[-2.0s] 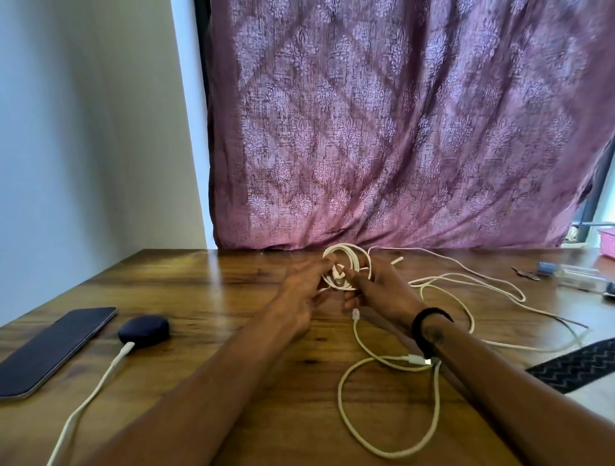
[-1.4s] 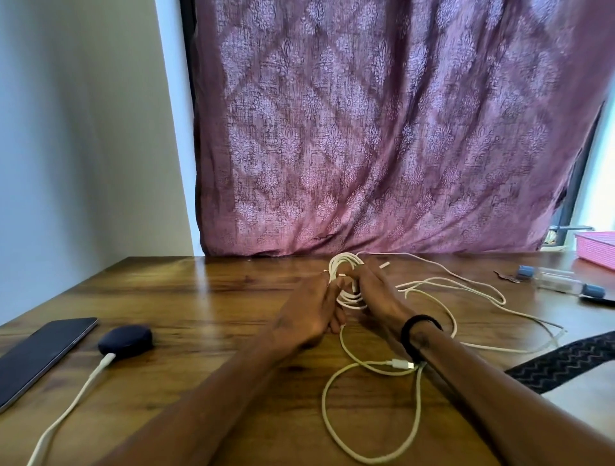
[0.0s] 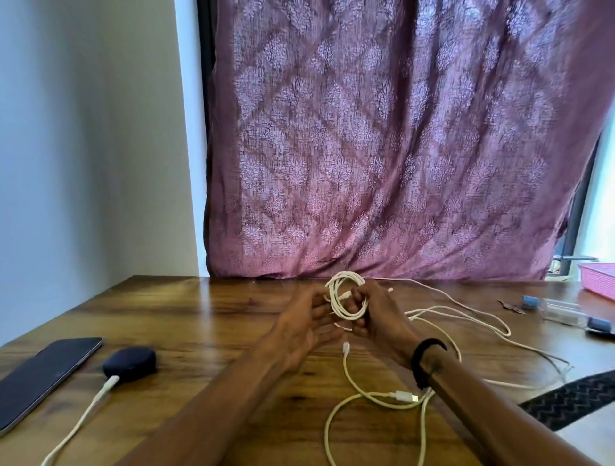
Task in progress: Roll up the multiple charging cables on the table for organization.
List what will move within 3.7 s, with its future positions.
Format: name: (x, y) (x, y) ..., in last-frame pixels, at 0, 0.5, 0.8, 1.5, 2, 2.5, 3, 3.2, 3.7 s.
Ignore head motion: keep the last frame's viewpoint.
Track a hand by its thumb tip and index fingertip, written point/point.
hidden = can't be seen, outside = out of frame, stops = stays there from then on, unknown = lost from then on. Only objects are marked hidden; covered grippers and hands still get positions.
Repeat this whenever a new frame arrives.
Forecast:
white charging cable: (346, 295) (336, 293) (333, 292) (353, 287) (353, 290) (356, 298) (556, 291) outside outside
pink plastic basket: (600, 280) (600, 280) (600, 280) (600, 280) (600, 280) (600, 280) (600, 280) (600, 280) outside
left hand: (336, 293)/(348, 298) (335, 293)/(343, 293) (329, 283)/(334, 285) (331, 305)/(334, 308) (323, 284)/(336, 297) (342, 303)/(341, 303) (533, 291)/(528, 286) outside outside
right hand: (358, 289)/(357, 299) (345, 293)/(336, 296) (341, 297)/(332, 300) (366, 283)/(356, 286) (361, 287)/(352, 289) (367, 287)/(358, 292) (580, 296)/(584, 300) outside outside

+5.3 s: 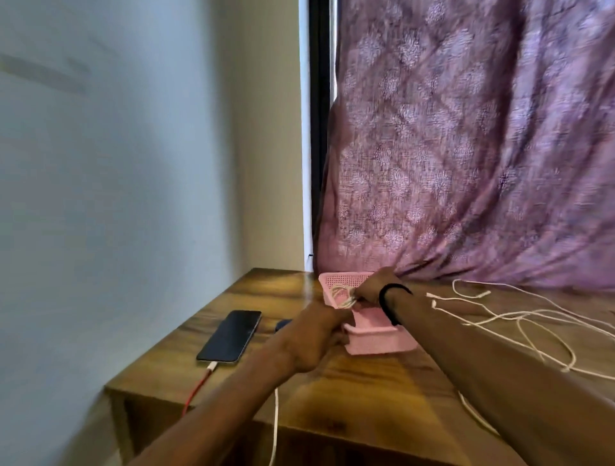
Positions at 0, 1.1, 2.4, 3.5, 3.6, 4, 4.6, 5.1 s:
yellowish charging cable: (476, 415) (494, 404) (516, 376) (512, 365) (513, 363) (507, 361) (498, 375) (490, 351)
left hand: (345, 332)/(356, 321) (464, 359)/(465, 345) (479, 272)/(499, 300) (494, 270)/(477, 281) (485, 267)/(472, 281) (511, 302)/(503, 305) (497, 284)/(486, 295) (464, 268)/(487, 300)
right hand: (350, 297)/(360, 295) (484, 374)/(484, 365) (492, 282)/(498, 298) (498, 289)/(506, 299) (507, 280)/(503, 294) (517, 263)/(502, 266) (503, 280)/(501, 311) (519, 264)/(507, 273)

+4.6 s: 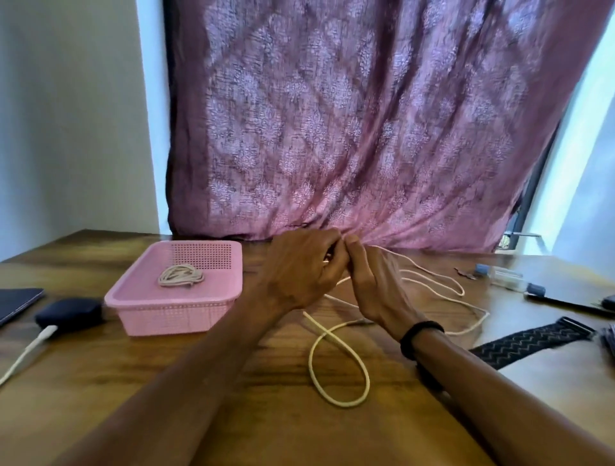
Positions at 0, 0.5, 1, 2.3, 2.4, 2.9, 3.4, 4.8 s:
yellowish charging cable: (336, 346) (331, 318) (338, 287) (384, 236) (381, 239) (359, 268) (369, 254) (343, 262)
left hand: (346, 239)/(336, 253) (318, 222)/(338, 259) (350, 261)/(337, 257) (362, 280)/(357, 269) (365, 270)/(355, 262) (357, 252)/(354, 247) (351, 251)/(368, 250) (340, 255)/(342, 257)
right hand: (353, 234)/(347, 271) (369, 214)/(355, 225) (373, 206)/(347, 225) (434, 190)/(378, 212) (411, 193)/(365, 223) (370, 217)/(353, 288) (378, 208)/(395, 262) (347, 241)/(344, 253)

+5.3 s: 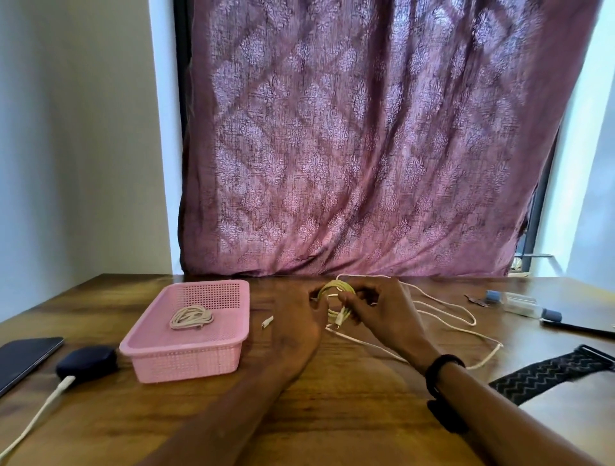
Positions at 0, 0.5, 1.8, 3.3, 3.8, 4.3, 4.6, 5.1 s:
yellowish charging cable: (337, 301) (344, 295) (345, 286) (353, 276) (219, 270) (180, 324) (180, 328) (181, 334)
white charging cable: (386, 348) (386, 348) (386, 348) (386, 348) (386, 348) (386, 348) (386, 348) (366, 328)
left hand: (332, 291)/(331, 284) (327, 297)/(334, 277) (338, 293)/(345, 292) (351, 281)/(338, 264) (201, 257)/(204, 260) (167, 317)/(174, 309) (213, 280)/(214, 275) (312, 328)/(322, 320)
right hand: (338, 292)/(337, 290) (345, 287)/(346, 290) (358, 291)/(349, 291) (371, 276)/(368, 276) (244, 265)/(238, 267) (183, 336)/(199, 311) (230, 274)/(229, 285) (371, 336)/(364, 332)

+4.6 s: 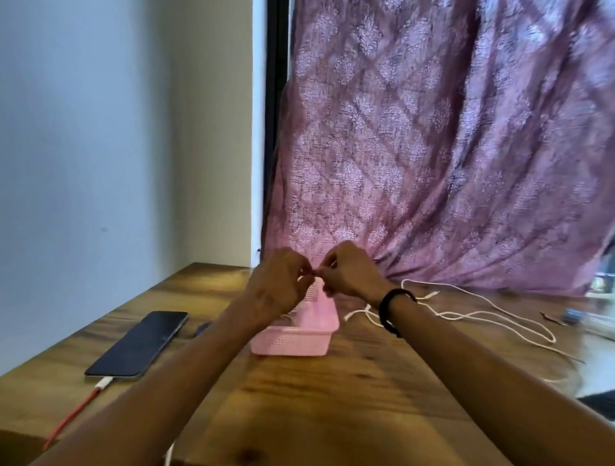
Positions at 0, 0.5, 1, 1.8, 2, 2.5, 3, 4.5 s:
white charging cable: (461, 322) (450, 332) (464, 296) (475, 314) (482, 318) (483, 357) (460, 358) (451, 334)
left hand: (312, 277)/(309, 273) (388, 328)/(396, 321) (414, 300)/(417, 303) (422, 299)/(430, 283) (426, 301)/(443, 289) (443, 311)/(448, 321) (444, 322)/(446, 298) (422, 311)/(429, 278)
right hand: (324, 273)/(324, 282) (447, 340)/(439, 336) (415, 300)/(418, 308) (413, 321)/(421, 347) (426, 289)/(449, 319) (484, 273)/(475, 274) (445, 289)/(428, 300) (451, 281)/(458, 289)

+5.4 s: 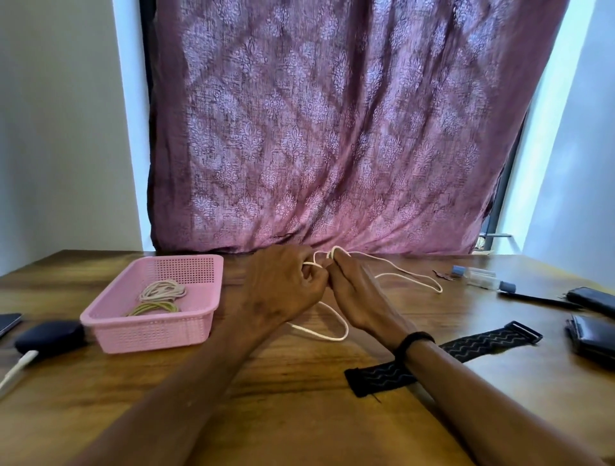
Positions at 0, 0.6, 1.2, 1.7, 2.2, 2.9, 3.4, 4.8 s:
white charging cable: (325, 293) (321, 284) (337, 266) (318, 270) (348, 249) (326, 275) (352, 264) (318, 299)
left hand: (316, 267)/(301, 275) (312, 262)/(308, 247) (338, 285)/(336, 287) (307, 242)/(294, 259) (343, 279)/(338, 273) (306, 241)/(299, 242) (336, 274)/(340, 290) (302, 250)/(301, 259)
right hand: (330, 260)/(335, 276) (332, 249)/(333, 258) (334, 236)/(323, 245) (314, 259)/(328, 297) (389, 216)/(351, 233) (341, 231)/(334, 288) (357, 238)/(376, 270) (332, 287)/(326, 300)

